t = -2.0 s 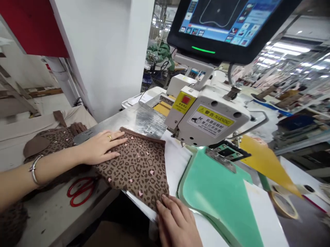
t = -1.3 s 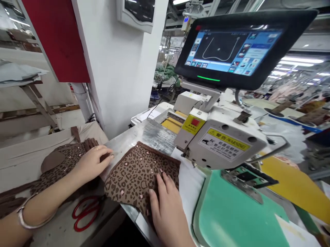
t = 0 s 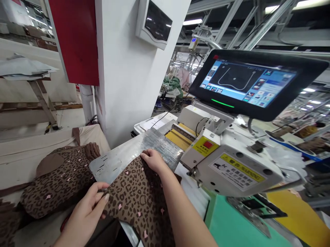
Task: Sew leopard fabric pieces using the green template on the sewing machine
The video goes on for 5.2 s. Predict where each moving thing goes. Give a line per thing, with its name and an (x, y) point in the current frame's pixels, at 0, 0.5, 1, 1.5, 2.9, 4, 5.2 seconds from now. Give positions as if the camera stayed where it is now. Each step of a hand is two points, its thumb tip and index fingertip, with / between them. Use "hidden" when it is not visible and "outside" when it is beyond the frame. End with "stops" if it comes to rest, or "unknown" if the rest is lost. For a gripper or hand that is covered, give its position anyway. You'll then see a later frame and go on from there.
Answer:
brown leopard-print fabric piece: (139, 198) (139, 199) (144, 195) (142, 195) (151, 192) (153, 194) hidden
left hand: (108, 191)/(108, 188) (110, 192)/(108, 186) (108, 195)/(114, 192) (141, 179)/(146, 164) (159, 210)/(175, 195) (168, 223)/(166, 225) (137, 155)/(137, 146)
right hand: (141, 154)/(145, 159) (144, 156)/(143, 157) (132, 179)/(137, 164) (147, 184)/(154, 171) outside/(176, 238) outside unknown

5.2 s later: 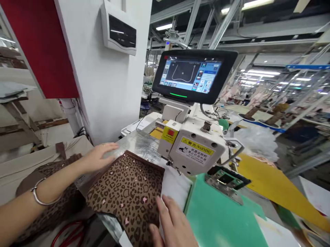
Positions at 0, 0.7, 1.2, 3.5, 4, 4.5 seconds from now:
brown leopard-print fabric piece: hidden (128, 191) (128, 188) outside outside outside
left hand: (117, 156)/(120, 148) (126, 152)/(125, 150) (133, 154)/(133, 150) unknown

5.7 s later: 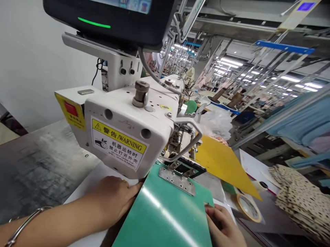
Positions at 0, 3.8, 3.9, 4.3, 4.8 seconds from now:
brown leopard-print fabric piece: (116, 230) (117, 224) (116, 227) outside outside
left hand: (132, 195)/(141, 187) (136, 205)/(147, 181) (137, 205)/(147, 182) (133, 201)/(143, 184) (111, 235)/(110, 223)

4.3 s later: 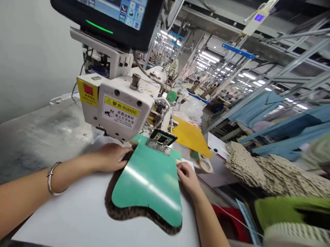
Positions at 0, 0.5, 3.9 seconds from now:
left hand: (129, 161)/(135, 152) (117, 176)/(114, 173) (109, 169)/(110, 172)
right hand: (176, 168)/(179, 173) (187, 200)/(185, 201) (200, 220)/(196, 212)

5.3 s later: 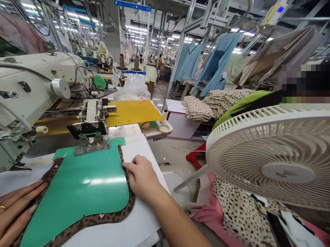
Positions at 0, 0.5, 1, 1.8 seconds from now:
brown leopard-print fabric piece: (95, 219) (93, 220) (85, 224) (90, 221)
right hand: (130, 170)/(122, 164) (131, 173)/(126, 172) (128, 160)/(120, 154) (130, 157)/(124, 153)

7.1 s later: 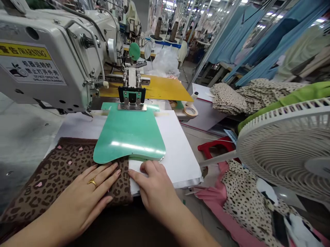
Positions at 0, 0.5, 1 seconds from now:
brown leopard-print fabric piece: (72, 173) (72, 179) (75, 181)
left hand: (109, 194)/(122, 174) (103, 200)/(116, 176) (99, 193)/(110, 172)
right hand: (144, 181)/(129, 172) (143, 182)/(127, 176) (125, 187)/(120, 175)

